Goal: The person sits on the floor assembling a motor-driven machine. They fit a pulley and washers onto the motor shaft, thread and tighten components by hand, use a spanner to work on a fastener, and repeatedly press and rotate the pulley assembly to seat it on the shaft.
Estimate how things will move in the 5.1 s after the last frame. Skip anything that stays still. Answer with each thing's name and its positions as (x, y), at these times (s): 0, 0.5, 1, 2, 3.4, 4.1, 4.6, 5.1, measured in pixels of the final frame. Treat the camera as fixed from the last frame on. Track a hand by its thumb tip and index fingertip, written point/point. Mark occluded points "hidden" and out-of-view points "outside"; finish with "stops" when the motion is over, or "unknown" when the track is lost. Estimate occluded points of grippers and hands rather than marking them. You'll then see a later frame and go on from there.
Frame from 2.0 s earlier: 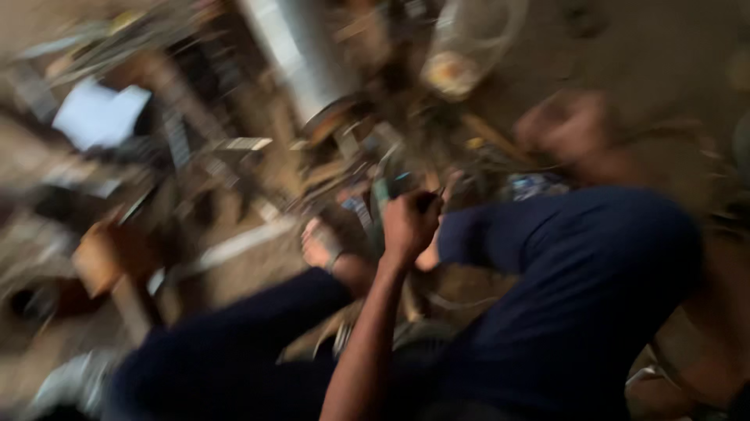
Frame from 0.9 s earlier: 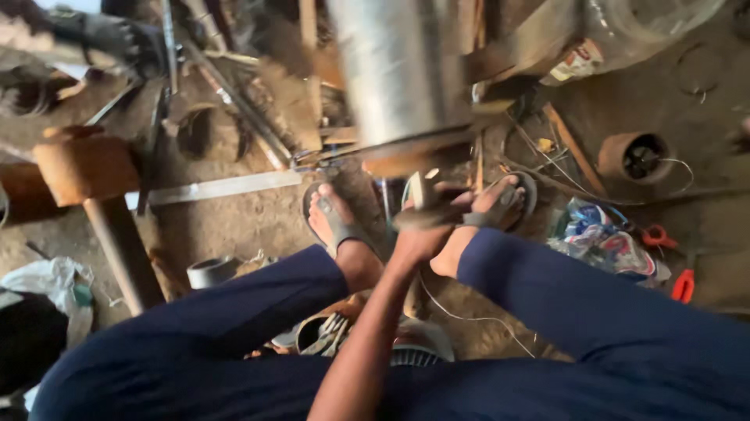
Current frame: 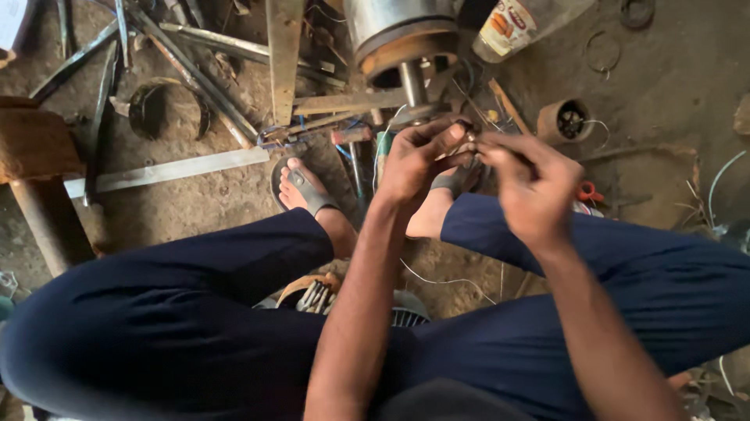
L-shaped hex key: (483, 144) (475, 165) (463, 161) (450, 156) (428, 155) (424, 152) stops
left hand: (457, 130)/(465, 123) (437, 131)/(440, 126) (429, 132)/(429, 124) (410, 135)/(410, 123) (404, 117)/(415, 105) (385, 104)/(416, 104) (401, 103)/(421, 92) (407, 114)/(420, 112)
right hand: (492, 154)/(495, 139) (484, 195)/(487, 184) (476, 191)/(475, 182) (456, 184)/(456, 176) (421, 183)/(428, 172) (420, 170)/(430, 157) stops

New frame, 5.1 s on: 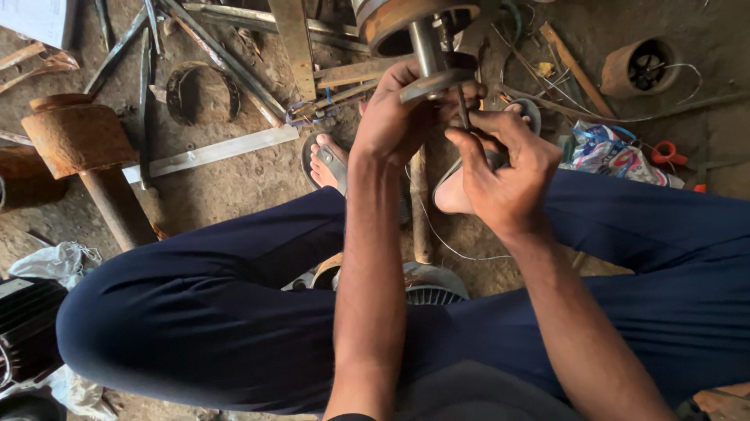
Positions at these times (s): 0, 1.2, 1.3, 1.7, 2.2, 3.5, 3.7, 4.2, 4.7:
L-shaped hex key: (464, 112) (439, 107) (444, 107) (444, 115) (452, 107) stops
left hand: (441, 73)/(457, 69) (419, 71)/(441, 65) (415, 70)/(432, 65) (423, 76)/(425, 62) (426, 67)/(435, 63) (430, 72)/(432, 63) (436, 71)/(444, 61) (431, 72)/(435, 64) (437, 71)/(441, 63)
right hand: (454, 132)/(470, 118) (431, 110)/(446, 111) (424, 111)/(438, 115) (437, 120)/(448, 120) (462, 107)/(446, 122) (493, 102)/(470, 115) (476, 114)/(474, 133) (478, 107)/(454, 123) (465, 109)/(450, 118)

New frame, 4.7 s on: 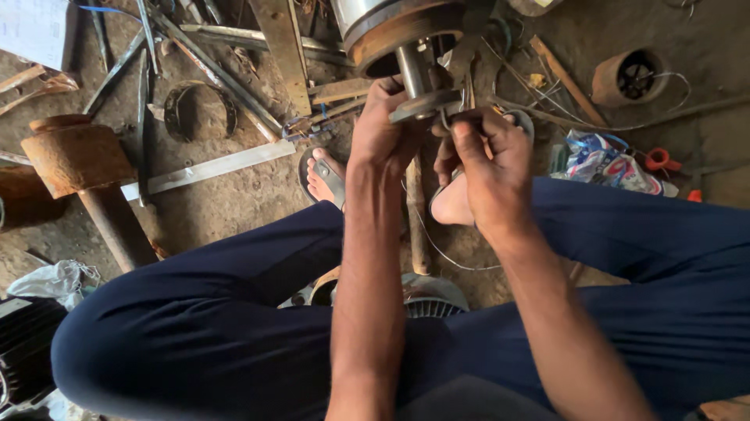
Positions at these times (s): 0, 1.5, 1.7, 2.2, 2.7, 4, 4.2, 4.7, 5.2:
stainless steel motor cylinder: (369, 11) (369, 11) (369, 11) (369, 11) (369, 11) outside outside outside outside
rusty round end cap: (405, 36) (405, 36) (405, 36) (405, 36) (405, 36) (412, 28) (413, 34) (421, 63) (420, 66)
steel shaft with flat disc: (424, 106) (424, 106) (424, 106) (424, 106) (424, 106) (423, 108) (425, 118) (431, 142) (435, 142)
left hand: (430, 86)/(433, 78) (425, 80)/(431, 70) (434, 82)/(438, 71) (431, 83)/(439, 80) (437, 83)/(441, 74) (350, 28)/(401, 17) (348, 37)/(401, 34) (348, 53)/(403, 49) (365, 61)/(416, 55)
right hand: (458, 124)/(443, 132) (497, 103)/(455, 123) (461, 129)/(464, 117) (460, 124)/(447, 133) (468, 125)/(465, 117) (441, 126)/(443, 132) (441, 133)/(448, 140) (448, 155)/(455, 158) (441, 150)/(443, 152)

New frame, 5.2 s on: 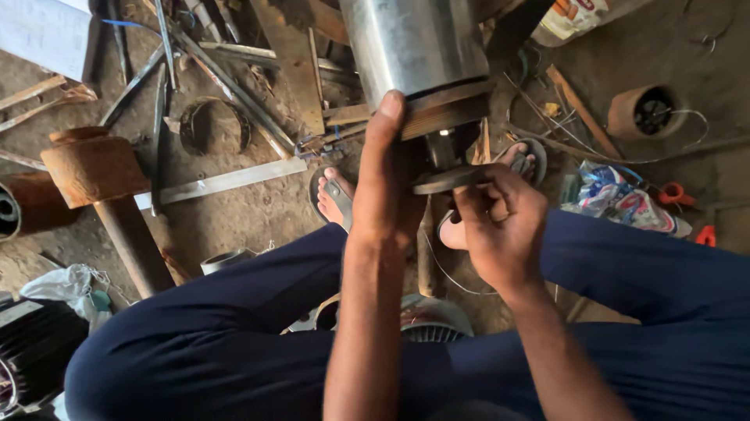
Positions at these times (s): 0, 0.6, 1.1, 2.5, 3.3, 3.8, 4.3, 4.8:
stainless steel motor cylinder: (415, 44) (413, 45) (414, 80) (444, 31) (432, 26) outside outside outside
rusty round end cap: (441, 111) (440, 129) (437, 111) (457, 89) (450, 90) (467, 74) (463, 70) (454, 57)
steel shaft with flat disc: (450, 180) (452, 193) (449, 176) (461, 155) (469, 152) (462, 137) (454, 121) (443, 111)
L-shaped hex key: hidden (476, 196) (506, 198) (455, 154) (570, 143) outside outside outside
left hand: (386, 104)/(435, 92) (368, 121)/(433, 105) (364, 110)/(436, 92) (396, 35)/(444, 18) (352, 85)/(367, 41) (388, 50)/(439, 45) (386, 42)/(451, 32) (385, 30)/(444, 21)
right hand: (456, 186)/(457, 186) (473, 193)/(469, 190) (506, 197)/(502, 195) (475, 164)/(481, 153) (591, 101)/(579, 85) (575, 56)/(580, 38) (561, 20)/(533, 39) outside/(528, 23)

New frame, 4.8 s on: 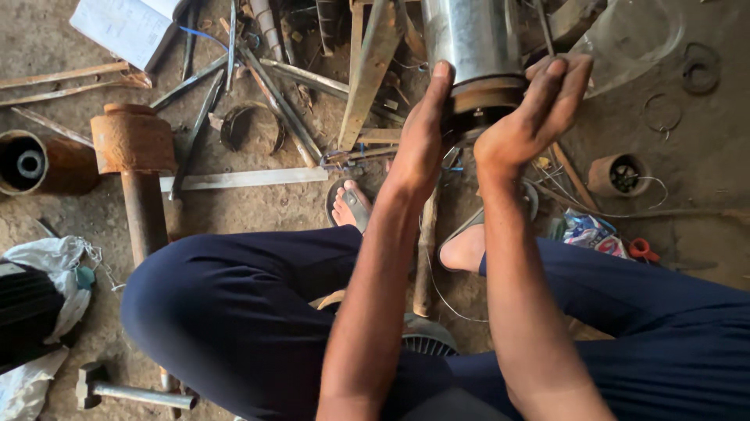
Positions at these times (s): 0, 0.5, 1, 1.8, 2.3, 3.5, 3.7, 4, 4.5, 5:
stainless steel motor cylinder: (472, 37) (473, 33) (473, 31) (470, 43) (464, 0) stops
rusty round end cap: (485, 97) (488, 98) (493, 95) (486, 147) (485, 148) (463, 154) (471, 143) (483, 126) (487, 161) (487, 182)
steel shaft with flat disc: (471, 136) (477, 136) (474, 136) (482, 189) (489, 191) (486, 181) (489, 168) (482, 167) (488, 194) (491, 219)
L-shaped hex key: (546, 30) (500, 121) (462, 112) (489, 146) hidden hidden hidden hidden hidden hidden
left hand: (438, 69)/(476, 75) (439, 58)/(491, 72) (453, 52)/(494, 66) (447, 54)/(482, 61) (410, 109)/(463, 114) (427, 126)/(476, 128) (427, 122)/(469, 120) (430, 109)/(463, 102) (473, 173)/(480, 137) (463, 215)/(481, 164)
right hand: (560, 64)/(542, 81) (507, 123)/(504, 124) (491, 127)/(494, 129) (512, 168)/(506, 165) (543, 158)/(552, 156) (524, 176)/(537, 154) (528, 171)/(527, 156) (508, 164)/(521, 128) (516, 178)/(531, 128) (522, 187)/(529, 146)

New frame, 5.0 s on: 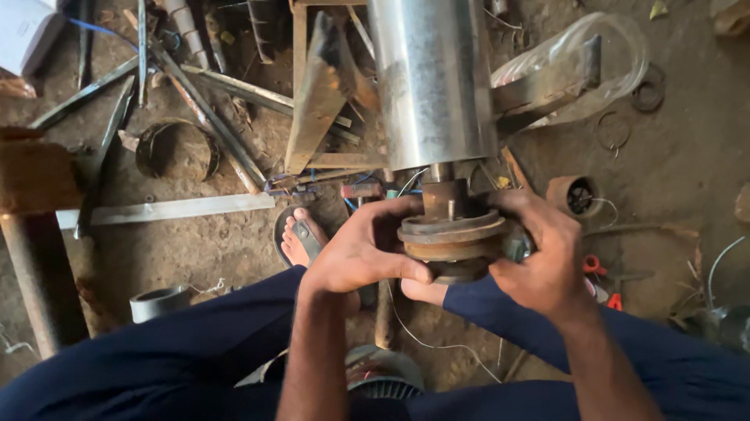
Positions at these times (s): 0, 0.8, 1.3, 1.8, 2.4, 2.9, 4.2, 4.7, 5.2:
rusty round end cap: (451, 235) (432, 240) (435, 231) (434, 190) (433, 182) (406, 166) (393, 186) (443, 207) (463, 205)
steel shaft with flat disc: (455, 271) (445, 297) (444, 291) (440, 262) (433, 249) (392, 237) (397, 238) (448, 258) (465, 254)
left hand: (426, 281)/(444, 210) (412, 247)/(407, 194) (415, 241)/(401, 175) (405, 214)/(389, 148) (387, 214)/(365, 154) (349, 184)/(342, 155) (342, 215)/(328, 191) (401, 225)/(382, 198) (424, 228)/(403, 191)
right hand: (487, 239)/(495, 197) (469, 245)/(497, 214) (468, 230)/(502, 212) (468, 208)/(496, 194) (461, 196)/(497, 174) (422, 179)/(462, 160) (426, 206)/(456, 173) (482, 221)/(504, 201) (486, 224)/(513, 196)

